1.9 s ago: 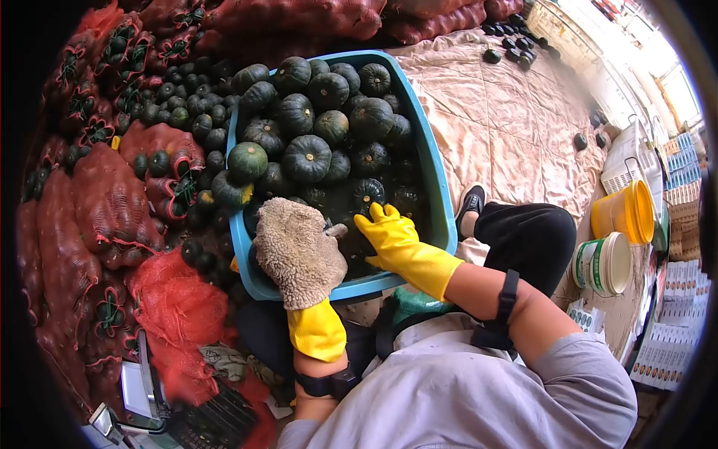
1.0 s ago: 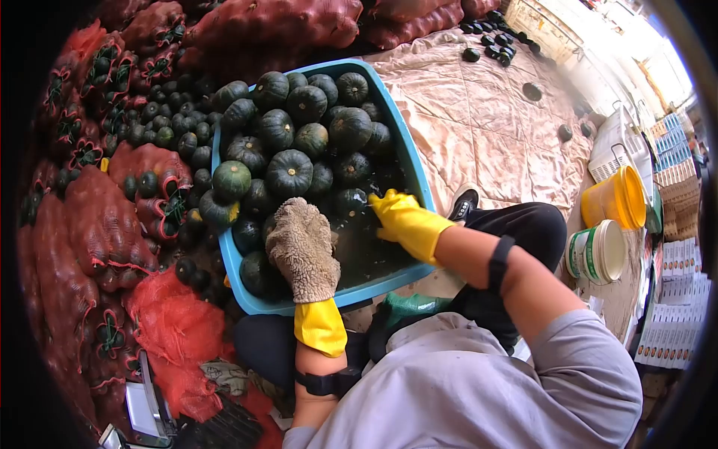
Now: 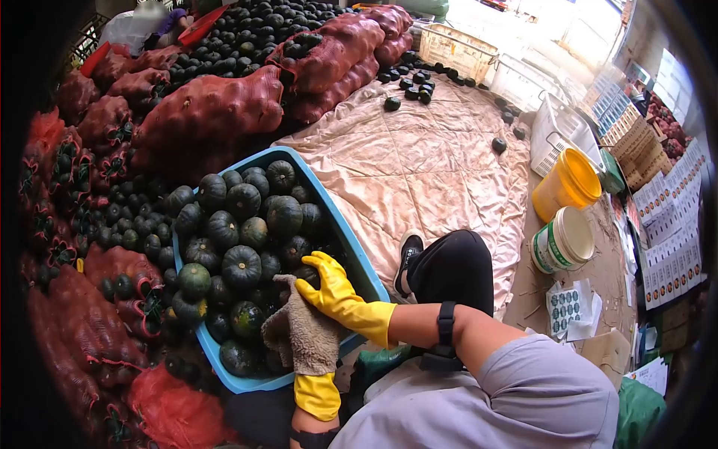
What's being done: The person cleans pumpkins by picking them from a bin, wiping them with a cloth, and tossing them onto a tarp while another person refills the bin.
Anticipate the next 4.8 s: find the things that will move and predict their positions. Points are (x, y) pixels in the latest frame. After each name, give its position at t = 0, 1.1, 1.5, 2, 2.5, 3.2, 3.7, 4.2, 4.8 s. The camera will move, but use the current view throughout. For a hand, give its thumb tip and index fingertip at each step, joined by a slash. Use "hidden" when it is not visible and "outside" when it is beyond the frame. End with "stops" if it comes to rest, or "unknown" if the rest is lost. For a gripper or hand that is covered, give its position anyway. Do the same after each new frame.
beige fuzzy cloth: (305, 330) (286, 337) (285, 337) (278, 339) (278, 338) (286, 336) (277, 333) (285, 330) (292, 328)
dark green pumpkin: (306, 281) (304, 314) (304, 318) (305, 322) (304, 320) (307, 310) (314, 322) (316, 317) (316, 297)
left hand: (295, 283)/(319, 270) (306, 316)/(286, 298) (306, 318)/(290, 298) (307, 326)/(287, 305) (310, 321)/(285, 303) (302, 306)/(282, 286) (296, 308)/(286, 294) (300, 305)/(296, 297) (296, 309)/(291, 293)
right hand: (297, 300)/(298, 272) (302, 329)/(292, 293) (306, 330)/(292, 294) (307, 334)/(291, 299) (303, 324)/(293, 294) (313, 290)/(304, 282) (313, 300)/(301, 304) (312, 303)/(305, 296) (316, 279)/(306, 288)

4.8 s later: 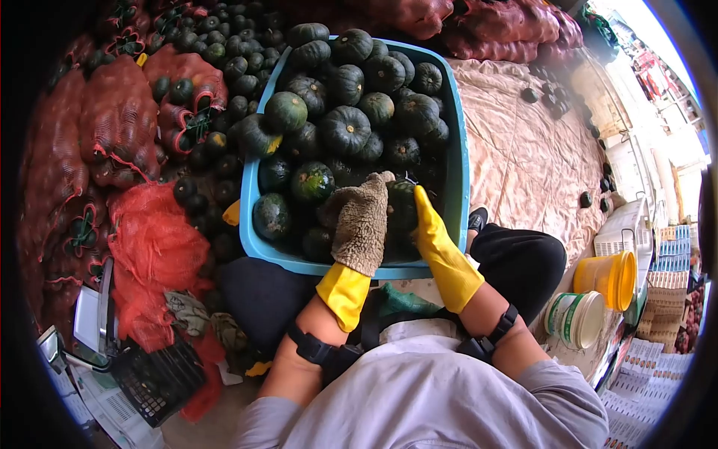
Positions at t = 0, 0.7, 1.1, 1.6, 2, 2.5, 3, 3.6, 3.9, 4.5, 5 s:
beige fuzzy cloth: (359, 221) (333, 211) (342, 210) (371, 215) (394, 202) (349, 222) (346, 217) (367, 227) (362, 216) (346, 222) (347, 223)
small dark green pumpkin: hidden (397, 215) (398, 217) (429, 186) (680, 215) hidden hidden hidden hidden hidden hidden
green pumpkin with yellow streak: hidden hidden hidden hidden hidden (418, 208) (402, 200) (399, 203) (385, 214) (386, 227) (379, 214)
left hand: (378, 206)/(384, 187) (370, 224)/(366, 183) (369, 220)/(357, 181) (387, 176)/(394, 188) (442, 137)/(442, 142) (382, 207)/(377, 193) (377, 197)/(368, 194) (405, 211)/(404, 178) (411, 214)/(415, 184) (396, 209)/(398, 198) (356, 181)/(368, 182)
right hand: (413, 190)/(392, 192) (389, 225)/(396, 190) (389, 224)/(390, 202) (442, 180)/(434, 166) (642, 175)/(635, 174) (430, 206)/(428, 176) (389, 209)/(389, 182) (384, 207)/(403, 177) (376, 211)/(395, 178) (384, 212)/(384, 189) (380, 218)/(379, 186)

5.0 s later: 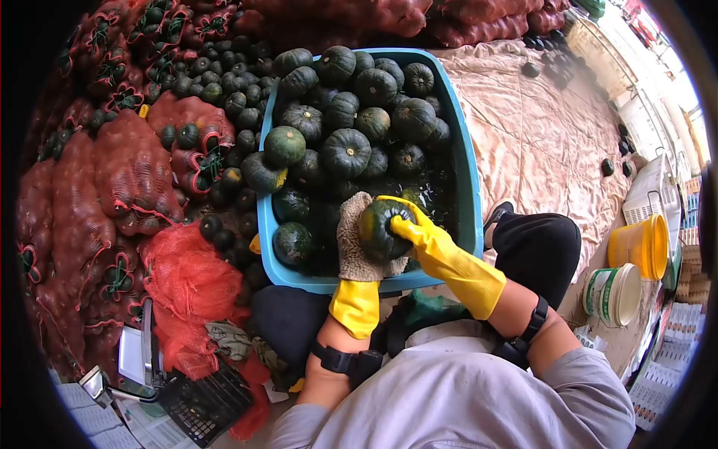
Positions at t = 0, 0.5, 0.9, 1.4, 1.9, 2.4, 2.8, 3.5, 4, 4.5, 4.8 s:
beige fuzzy cloth: (359, 241) (365, 238) (364, 238) (350, 236) (345, 229) (364, 230) (376, 233) (357, 228) (355, 230) (353, 238) (367, 234)
green pumpkin with yellow streak: (386, 229) (390, 217) (391, 214) (476, 164) (573, 117) hidden hidden hidden hidden hidden hidden
mottled dark green pumpkin: hidden hidden hidden (414, 209) (402, 226) (402, 204) (408, 214) (399, 222) (394, 232) (386, 221) (399, 223)
left hand: (361, 200)/(374, 198) (374, 203)/(366, 191) (388, 203)/(383, 191) (368, 202)/(375, 196) (362, 207)/(336, 174) (398, 204)/(405, 203) (404, 193)/(421, 187) (389, 215)/(388, 185) (395, 210)/(393, 201) (387, 209)/(378, 198) (402, 223)/(393, 189)
right hand: (386, 234)/(383, 201) (385, 233)/(394, 191) (387, 211)/(403, 180) (505, 154)/(473, 145) (392, 223)/(407, 199) (383, 217)/(397, 188) (386, 223)/(399, 188) (386, 240)/(395, 190) (391, 237)/(387, 199) (384, 220)/(394, 191) (390, 220)/(398, 196)

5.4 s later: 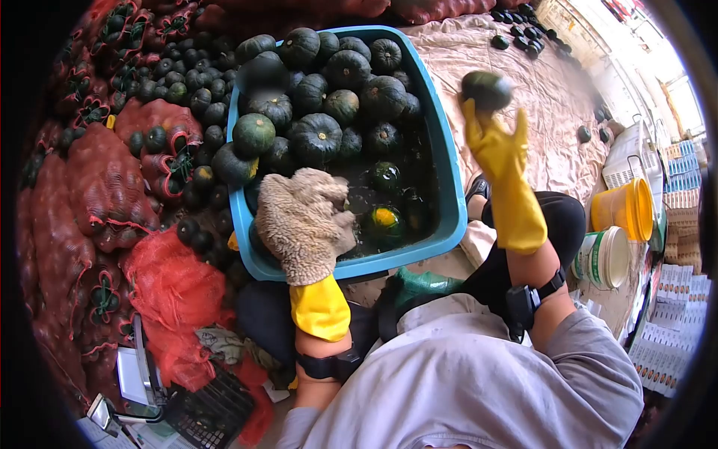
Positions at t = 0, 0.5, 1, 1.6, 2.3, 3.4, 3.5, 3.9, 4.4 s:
beige fuzzy cloth: (303, 223) (316, 214) (337, 208) (351, 209) (321, 211) (325, 216) (335, 222) (330, 219) (332, 210)
mottled dark green pumpkin: (486, 91) (562, 64) hidden hidden hidden hidden hidden hidden hidden
green pumpkin with orange spot: (385, 223) (365, 222) (375, 186) (388, 202) (367, 205) (367, 205) (363, 193) (375, 213) (540, 42)
left hand: (343, 218)/(337, 196) (325, 191)/(322, 185) (379, 181)/(382, 183) (390, 184)/(389, 161) (348, 182)/(345, 174) (336, 178)/(344, 173) (345, 181)/(344, 173) (365, 191)/(360, 184) (350, 183)/(349, 167)
right hand: (495, 112)/(463, 99) (369, 244)/(363, 222) (359, 200)/(369, 159) (370, 203)/(366, 174) (368, 211)/(363, 178) (362, 217)/(368, 168) (364, 192)/(373, 162) (385, 189)/(361, 192) (409, 198)/(403, 171)

